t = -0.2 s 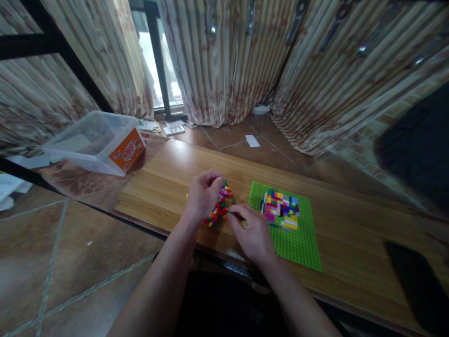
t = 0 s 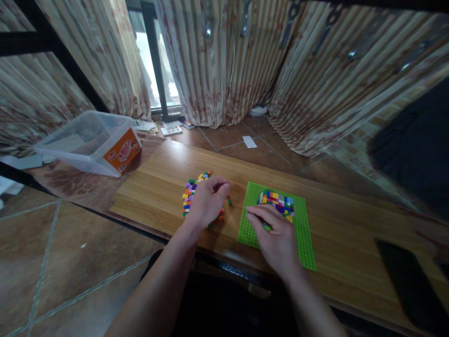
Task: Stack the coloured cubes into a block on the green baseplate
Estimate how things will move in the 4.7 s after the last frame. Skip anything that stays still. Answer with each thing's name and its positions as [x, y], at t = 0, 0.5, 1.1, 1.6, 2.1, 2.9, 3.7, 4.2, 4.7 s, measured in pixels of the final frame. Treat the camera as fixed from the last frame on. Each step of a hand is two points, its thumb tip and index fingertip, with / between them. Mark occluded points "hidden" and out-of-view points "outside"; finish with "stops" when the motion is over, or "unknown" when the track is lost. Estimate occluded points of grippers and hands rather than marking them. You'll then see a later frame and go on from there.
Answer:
left hand: [229, 186]/[233, 187] [252, 201]/[257, 205] [251, 201]/[258, 206] [248, 199]/[254, 204] [244, 197]/[251, 202] [213, 179]/[216, 176] [250, 188]/[251, 187] [282, 209]/[283, 200] [283, 212]/[282, 197]
right hand: [251, 214]/[243, 212] [285, 214]/[281, 210] [282, 213]/[280, 210] [286, 207]/[291, 206] [281, 207]/[288, 207] [297, 204]/[293, 205] [311, 202]/[301, 202] [290, 209]/[281, 201] [284, 214]/[277, 207]

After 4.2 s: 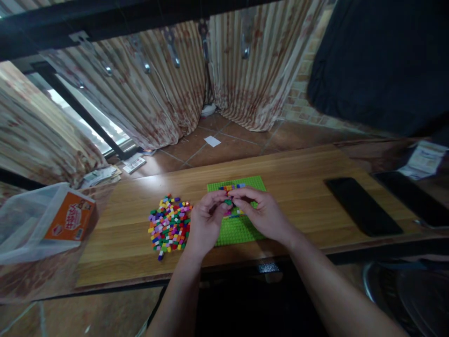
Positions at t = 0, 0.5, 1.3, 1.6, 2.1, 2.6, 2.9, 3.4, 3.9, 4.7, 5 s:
green cube: [229, 203] [231, 204] [238, 203] [241, 201] [239, 202] [238, 202] hidden hidden hidden hidden hidden
dark green cube: hidden hidden hidden hidden hidden hidden [196, 214] [195, 215] [219, 208] [240, 199] [236, 204]
left hand: [229, 204]/[229, 195] [231, 206]/[229, 192] [222, 205]/[222, 198] [223, 205]/[223, 199] [223, 205]/[224, 199] [222, 207]/[223, 199] [194, 204]/[199, 200] [192, 216]/[198, 219] [218, 212]/[220, 214] [217, 204]/[220, 210] [221, 206]/[223, 214]
right hand: [234, 201]/[226, 197] [232, 207]/[224, 204] [242, 208]/[237, 205] [244, 206]/[239, 204] [242, 205]/[238, 202] [241, 205]/[238, 203] [242, 200]/[239, 195] [243, 195]/[240, 196] [232, 207]/[224, 204] [241, 198]/[239, 197] [240, 205]/[237, 204]

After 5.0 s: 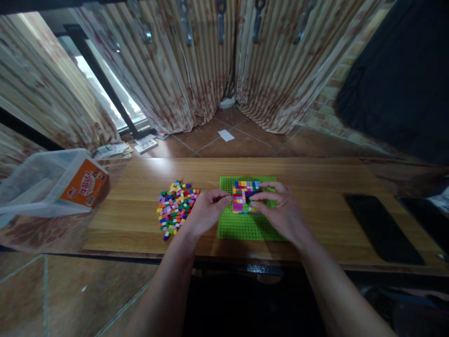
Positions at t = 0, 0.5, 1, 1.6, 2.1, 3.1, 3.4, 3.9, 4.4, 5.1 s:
orange cube: hidden hidden hidden hidden [201, 198] [208, 193] [243, 193] [257, 195] [262, 196] [256, 196]
left hand: [234, 199]/[234, 207] [234, 200]/[235, 207] [232, 200]/[233, 208] [231, 201]/[233, 208] [199, 195]/[202, 196] [207, 195]/[213, 195] [239, 201]/[243, 199] [244, 199]/[248, 197] [233, 196]/[238, 196] [232, 197]/[237, 197]

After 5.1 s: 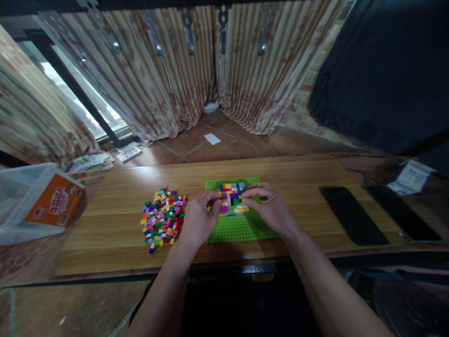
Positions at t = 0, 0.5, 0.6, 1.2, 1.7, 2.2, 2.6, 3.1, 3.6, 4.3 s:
orange cube: hidden hidden hidden hidden [185, 199] [198, 200] [211, 201] [230, 202] [241, 192] [243, 199]
left hand: [218, 201]/[222, 200] [217, 203]/[222, 202] [217, 203]/[222, 202] [217, 203]/[223, 202] [177, 197]/[183, 195] [184, 198]/[187, 201] [190, 194]/[195, 196] [230, 202]/[230, 202] [228, 198]/[227, 198] [217, 201]/[220, 203]
right hand: [242, 199]/[242, 197] [240, 202]/[241, 197] [240, 202]/[241, 198] [238, 200]/[243, 197] [250, 191]/[253, 189] [247, 192]/[249, 190] [250, 189]/[251, 187] [229, 206]/[225, 202] [244, 196]/[239, 195] [245, 198]/[243, 201]

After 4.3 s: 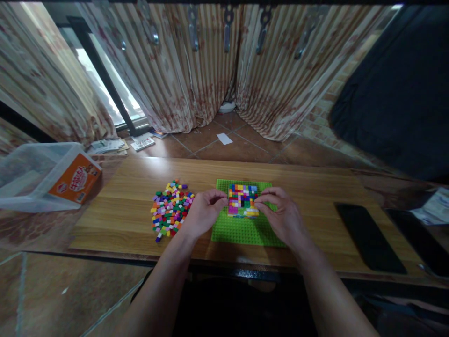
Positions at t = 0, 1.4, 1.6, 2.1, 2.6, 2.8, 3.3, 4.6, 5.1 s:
left hand: [228, 201]/[230, 203] [186, 197]/[192, 196] [187, 196]/[192, 200] [193, 198]/[197, 199] [195, 192]/[198, 195] [209, 192]/[211, 195] [244, 205]/[248, 201] [214, 198]/[218, 200] [216, 199]/[220, 201]
right hand: [256, 201]/[254, 205] [257, 196]/[257, 199] [256, 197]/[256, 199] [257, 197]/[257, 199] [261, 193]/[260, 197] [263, 191]/[262, 195] [246, 205]/[246, 201] [253, 206]/[254, 206] [254, 201]/[256, 200]

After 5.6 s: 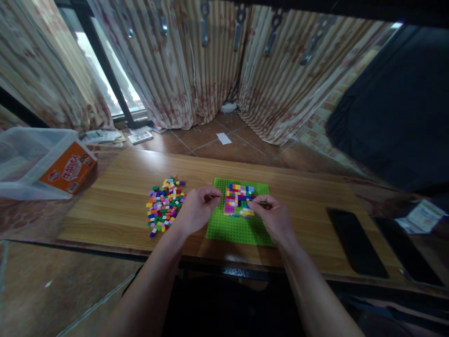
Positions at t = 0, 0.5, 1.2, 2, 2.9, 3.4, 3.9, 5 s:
red cube: hidden [234, 202] [245, 210] [266, 199] [253, 201] [253, 202] [252, 200] hidden
pink cube: hidden hidden hidden hidden [195, 197] [195, 197] [196, 197] [236, 203]
left hand: [219, 200]/[224, 201] [237, 207]/[238, 196] [249, 212]/[248, 196] [212, 193]/[214, 193] [194, 199]/[196, 204] [192, 199]/[197, 203] [192, 200]/[197, 202] [238, 206]/[239, 208]
right hand: [247, 202]/[253, 205] [246, 203]/[239, 197] [248, 211]/[241, 207] [265, 201]/[265, 202] [255, 203]/[254, 203] [252, 200]/[254, 203] [251, 199]/[253, 205] [239, 206]/[235, 202]

